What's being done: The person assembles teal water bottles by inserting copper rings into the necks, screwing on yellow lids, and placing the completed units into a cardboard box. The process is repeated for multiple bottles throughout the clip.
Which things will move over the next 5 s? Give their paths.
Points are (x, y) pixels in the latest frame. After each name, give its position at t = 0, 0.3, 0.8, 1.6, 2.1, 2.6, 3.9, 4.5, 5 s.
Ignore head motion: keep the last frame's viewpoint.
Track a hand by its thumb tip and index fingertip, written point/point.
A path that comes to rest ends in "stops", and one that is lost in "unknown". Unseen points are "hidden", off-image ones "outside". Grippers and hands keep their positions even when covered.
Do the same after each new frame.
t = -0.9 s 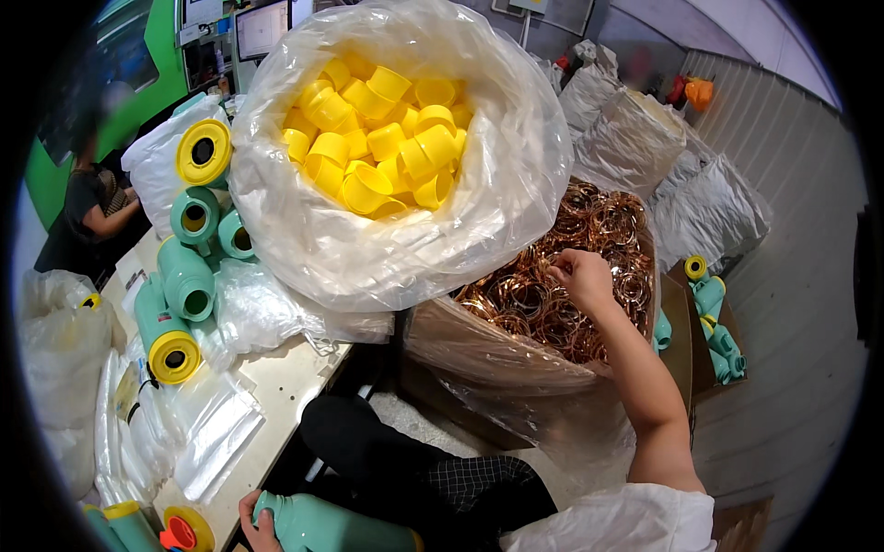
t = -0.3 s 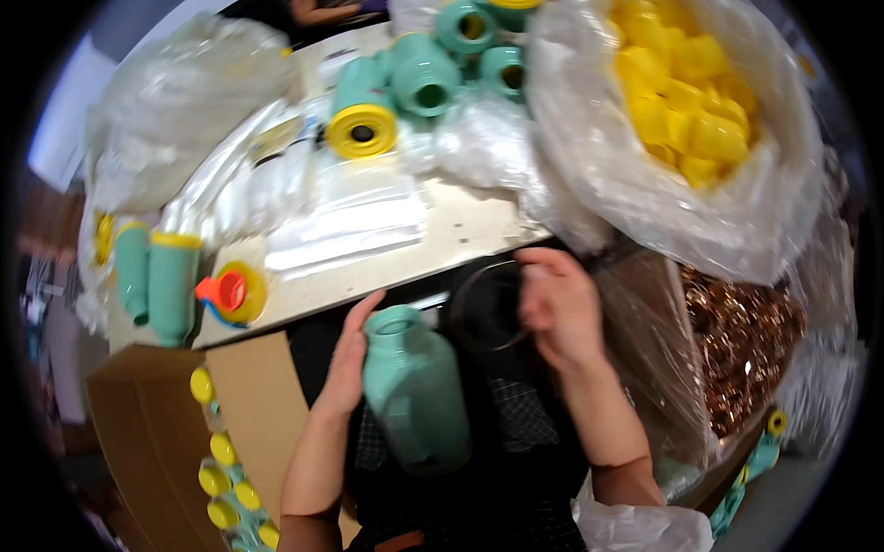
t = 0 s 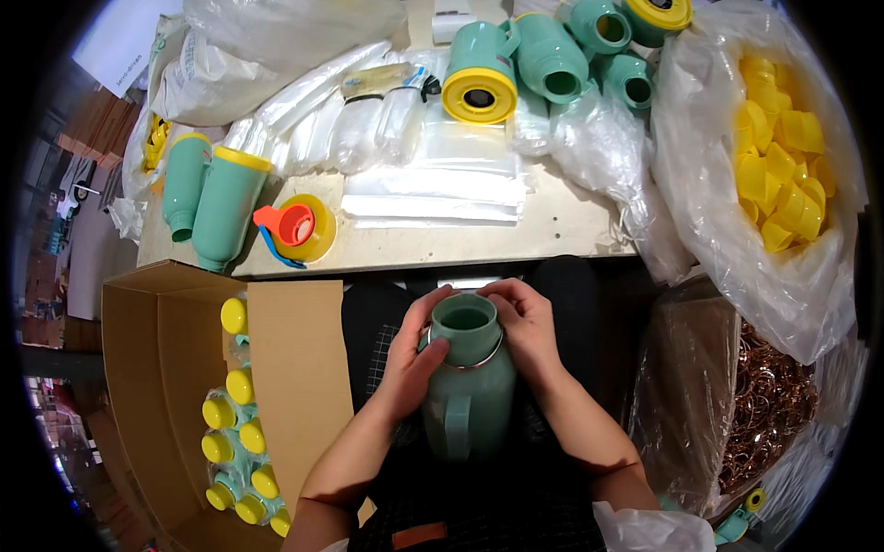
teal bottle with yellow base: (468, 386) (477, 383) (482, 390) (493, 413) (522, 327) (421, 319) (478, 349) (519, 367) (506, 364)
copper ring: (464, 341) (477, 346) (487, 368) (503, 397) (584, 332) (442, 393) hidden hidden hidden
clear plastic bag: hidden hidden hidden hidden hidden hidden hidden (444, 189) (477, 193)
left hand: (449, 340)/(445, 291) (451, 348)/(451, 307) (450, 357)/(466, 319) (480, 360)/(496, 347) (435, 330)/(430, 323) (397, 350)/(412, 331) (419, 382)/(423, 336) (449, 205)/(442, 207) (502, 218)/(508, 231)
right hand: (492, 300)/(481, 296) (501, 348)/(499, 308) (521, 344)/(514, 315) (510, 348)/(507, 336) (570, 367)/(596, 304) (755, 349)/(758, 341) (550, 352)/(565, 294) (525, 317)/(521, 295) (525, 258)/(530, 238)

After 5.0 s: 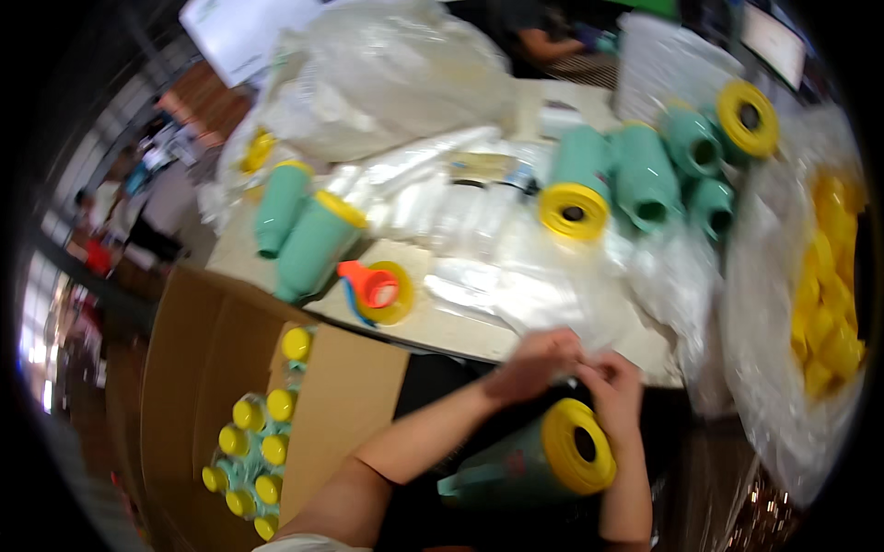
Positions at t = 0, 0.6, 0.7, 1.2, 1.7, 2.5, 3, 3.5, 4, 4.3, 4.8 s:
teal bottle with yellow base: (532, 460) (532, 460) (532, 460) (507, 455) (492, 425) (276, 353) (264, 414) hidden hidden hidden hidden
clear plastic bag: (559, 306) (603, 382) (600, 391) (532, 399) (497, 402) (285, 358) hidden hidden hidden hidden hidden
teal bottle with yellow base: (577, 182) (577, 182) (577, 182) (577, 182) (577, 182) (577, 182) (577, 182) (525, 319) (494, 444) (510, 476) (509, 480)
copper ring: hidden hidden hidden hidden hidden hidden hidden hidden hidden (748, 494) (531, 397)
left hand: (575, 338)/(577, 350) (554, 380)/(551, 367) (548, 401)/(545, 376) (488, 478)/(470, 443) (455, 452)/(436, 419) (265, 373)/(278, 377) (262, 419)/(246, 405) (437, 343)/(415, 310) (443, 412)/(446, 385) (465, 450)/(469, 421) (478, 477)/(480, 447)
right hand: (584, 376)/(594, 358) (674, 397)/(666, 398) (658, 440)/(650, 441) (581, 438)/(599, 414) (539, 449)/(537, 449) (369, 486)/(360, 437) (597, 228)/(613, 239) (519, 396)/(537, 382) (751, 512)/(754, 514) (749, 502)/(753, 503) (569, 389)/(562, 383)

